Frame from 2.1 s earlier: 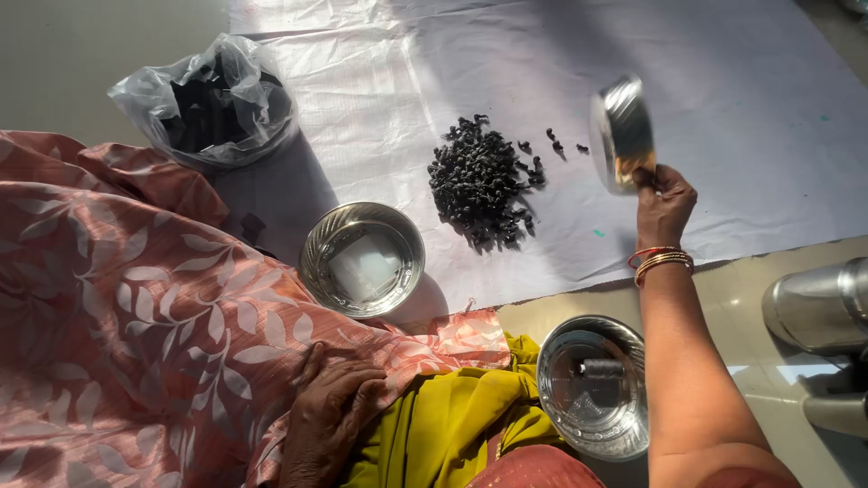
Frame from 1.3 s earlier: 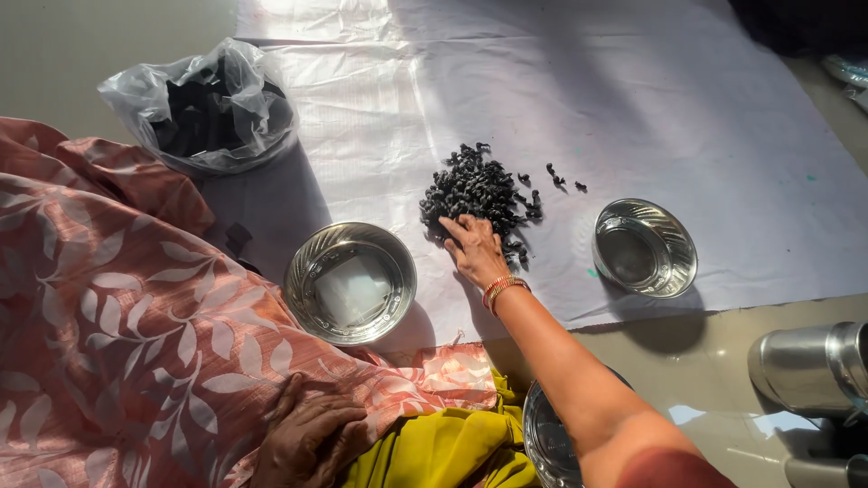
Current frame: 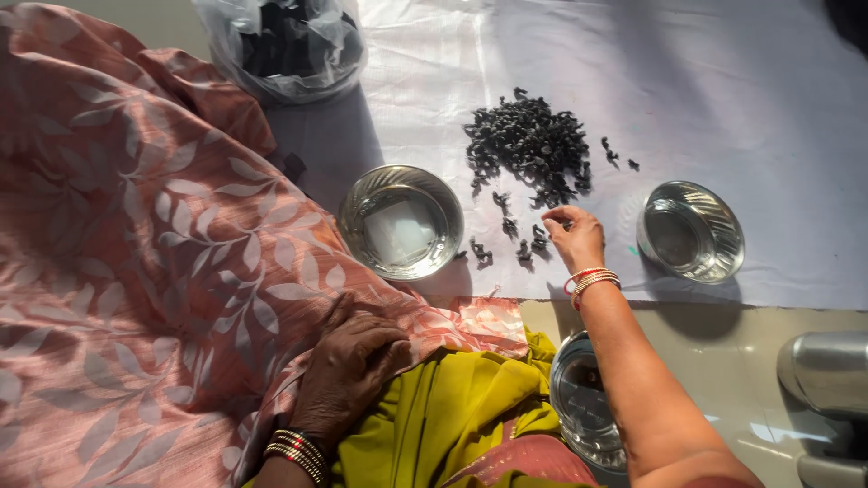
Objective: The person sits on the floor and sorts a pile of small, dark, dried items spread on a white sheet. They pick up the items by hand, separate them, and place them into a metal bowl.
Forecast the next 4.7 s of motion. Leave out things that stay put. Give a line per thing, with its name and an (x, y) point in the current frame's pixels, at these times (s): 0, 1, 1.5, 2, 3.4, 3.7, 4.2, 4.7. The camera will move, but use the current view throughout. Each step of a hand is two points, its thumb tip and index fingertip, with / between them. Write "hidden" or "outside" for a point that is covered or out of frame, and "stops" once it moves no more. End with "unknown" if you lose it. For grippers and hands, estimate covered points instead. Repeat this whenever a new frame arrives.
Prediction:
small clear plastic pouch: hidden (394, 234) (359, 352) (339, 413) (375, 393) (412, 402) (383, 390) (372, 365)
left hand: (405, 347)/(398, 340) (405, 356)/(399, 346) (358, 360)/(361, 364) (342, 383)/(321, 409) (420, 414)/(351, 358) (397, 455)/(413, 408) (397, 402)/(370, 342) (366, 380)/(355, 325)
right hand: (547, 223)/(544, 217) (411, 211)/(403, 212) (411, 348)/(383, 333) (397, 417)/(368, 382) (391, 397)/(394, 361) (396, 423)/(389, 373) (388, 379)/(384, 359) (415, 395)/(384, 396)

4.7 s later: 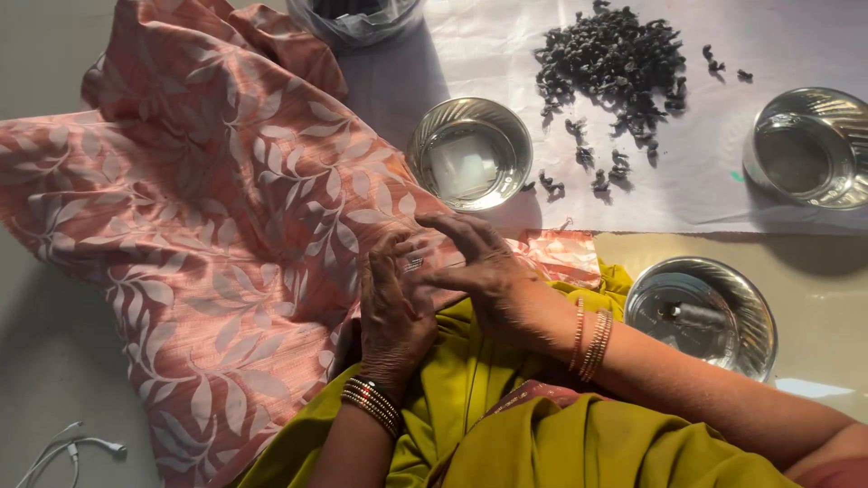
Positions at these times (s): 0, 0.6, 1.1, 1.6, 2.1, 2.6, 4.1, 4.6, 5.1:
small clear plastic pouch: (418, 268) (419, 283) (463, 236) (463, 233) (459, 234) (459, 233) (457, 242) (456, 236) (460, 232)
handful of small dark dried pieces: hidden hidden hidden hidden (629, 164) (665, 178) (647, 169) (646, 175) (628, 181)
left hand: (415, 285)/(403, 233) (432, 286)/(432, 242) (481, 245)/(476, 201) (481, 248)/(477, 205) (477, 245)/(473, 210) stops
right hand: (456, 297)/(425, 290) (604, 198)/(595, 184) (618, 185)/(627, 183) (599, 174)/(610, 169) (618, 165)/(621, 161) (666, 156)/(666, 157) (650, 152)/(646, 153) (677, 147)/(643, 153) (668, 178)/(657, 160)

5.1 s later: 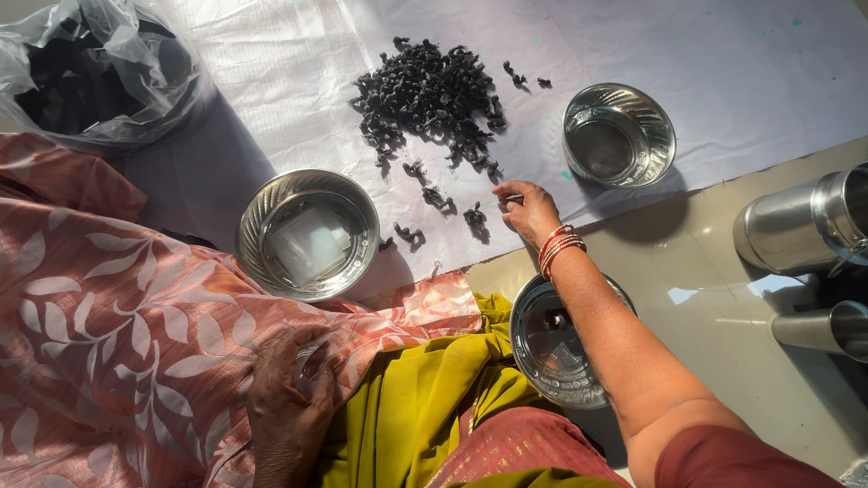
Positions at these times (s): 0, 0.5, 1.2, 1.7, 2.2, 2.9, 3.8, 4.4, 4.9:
small clear plastic pouch: (309, 362) (318, 363) (312, 368) (317, 373) (314, 372) (325, 367) (323, 370) stops
handful of small dark dried pieces: (476, 217) (465, 232) (473, 233) (481, 242) (481, 242) (489, 241) stops
left hand: (329, 365)/(318, 332) (331, 370)/(324, 334) (325, 373)/(321, 338) (327, 379)/(324, 342) (327, 375)/(322, 342) (332, 369)/(325, 341) (336, 373)/(325, 343) (341, 373)/(328, 345) (344, 374)/(328, 349)
right hand: (508, 204)/(493, 190) (470, 230)/(463, 217) (486, 221)/(485, 210) (483, 240)/(482, 230) (486, 244)/(486, 235) (519, 199)/(499, 192) (480, 199)/(481, 188) (477, 187)/(479, 179) (462, 176)/(463, 162)

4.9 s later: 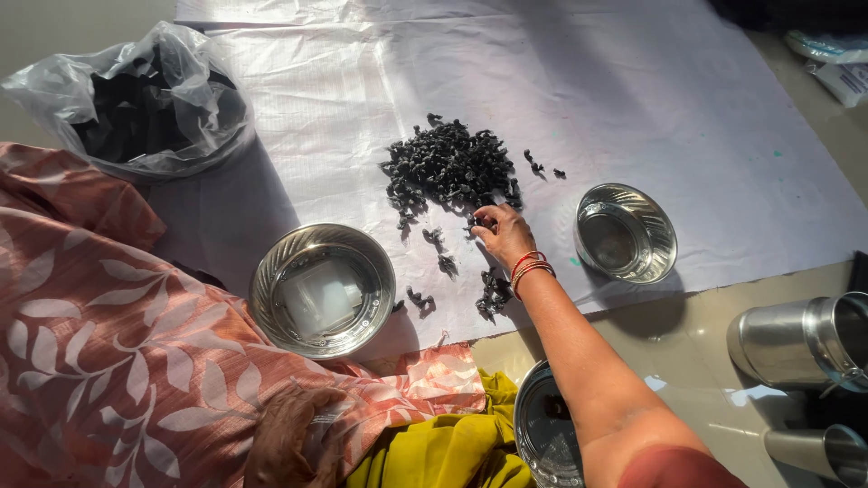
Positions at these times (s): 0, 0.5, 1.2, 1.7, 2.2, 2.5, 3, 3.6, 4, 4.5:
handful of small dark dried pieces: (492, 294) (492, 294) (493, 290) (493, 292) (493, 292) (492, 289) (490, 293) (509, 271) (506, 274) (484, 290)
left hand: (346, 424)/(332, 395) (340, 432)/(329, 400) (337, 427)/(332, 394) (335, 432)/(333, 395) (335, 429)/(329, 394) (335, 428)/(330, 394) (340, 430)/(333, 395) (335, 429)/(330, 394) stops
right hand: (475, 229)/(477, 216) (510, 257)/(504, 256) (520, 279)/(489, 262) (515, 268)/(499, 255) (521, 262)/(509, 247) (512, 282)/(495, 273) (502, 294)/(498, 282) (519, 259)/(510, 251) (525, 272)/(521, 268) (495, 285)/(494, 276)

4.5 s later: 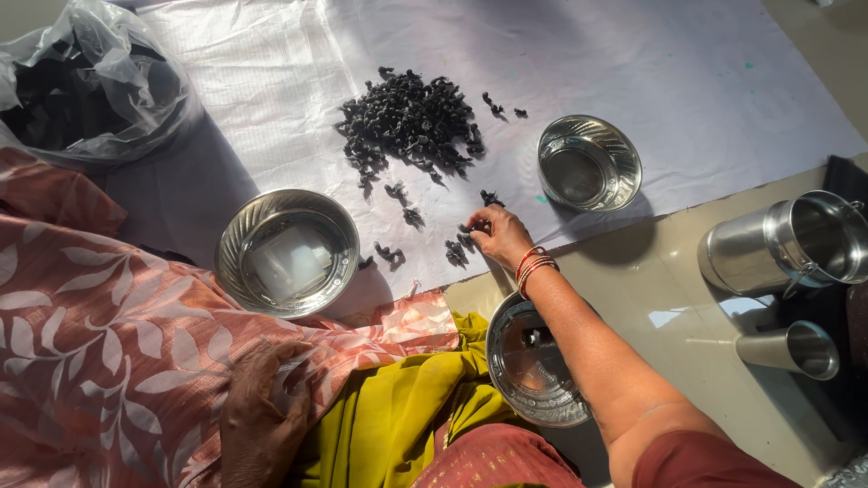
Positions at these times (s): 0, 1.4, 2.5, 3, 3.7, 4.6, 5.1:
small clear plastic pouch: (289, 380) (290, 383) (287, 383) (289, 387) (306, 358) (301, 284) (307, 256)
handful of small dark dried pieces: (461, 244) (463, 251) (474, 230) (469, 234) (389, 289) (328, 236) (324, 206)
left hand: (309, 378)/(301, 347) (301, 383)/(299, 349) (309, 382)/(299, 352) (310, 384)/(298, 357) (318, 377)/(303, 338) (312, 304)/(274, 270) (312, 273)/(276, 242)
right hand: (471, 237)/(469, 229) (471, 241)/(458, 238) (475, 257)/(474, 194) (443, 238)/(442, 226) (367, 251)/(375, 276) (319, 193)/(320, 213) (319, 169)/(318, 186)

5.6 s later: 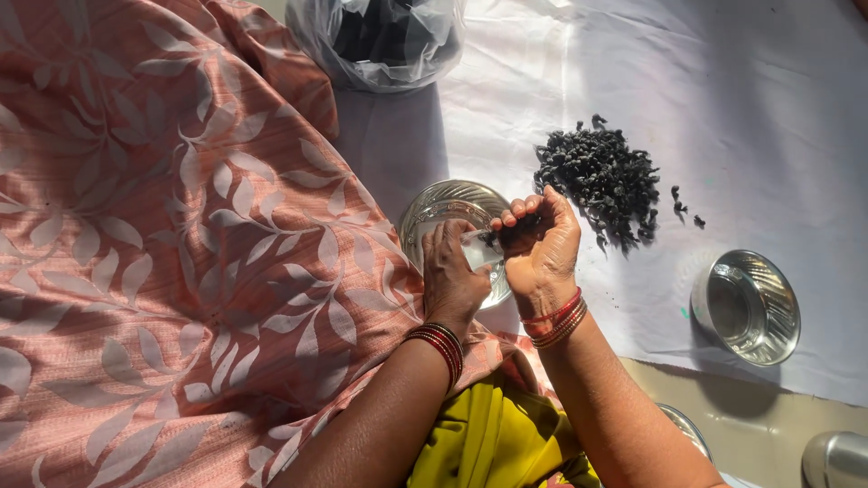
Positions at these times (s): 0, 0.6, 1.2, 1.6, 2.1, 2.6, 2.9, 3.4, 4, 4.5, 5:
small clear plastic pouch: (480, 249) (480, 247) (483, 246) (508, 285) (553, 341) (553, 341) (553, 341) (527, 306) (527, 311) (538, 299) (553, 302)
handful of small dark dried pieces: (521, 229) (526, 224) (535, 244) (543, 303) (571, 339) (565, 340) (559, 332) (545, 326) (585, 330) (551, 345) (578, 349)
left hand: (487, 268)/(470, 228) (493, 270)/(474, 232) (502, 268)/(490, 227) (502, 305)/(507, 210) (466, 307)/(502, 247) (477, 304)/(496, 261) (511, 352)/(525, 319) (495, 321)/(518, 284) (500, 330)/(521, 289) (536, 311)/(535, 281) (539, 301)/(529, 286)
right hand: (552, 188)/(538, 208) (560, 190)/(526, 206) (581, 187)/(523, 187) (547, 282)/(525, 216) (604, 287)/(597, 281) (553, 344)/(557, 322) (544, 344)/(550, 314) (526, 328)/(536, 307) (574, 320)/(572, 311) (523, 341)/(528, 336) (573, 315)/(550, 316)

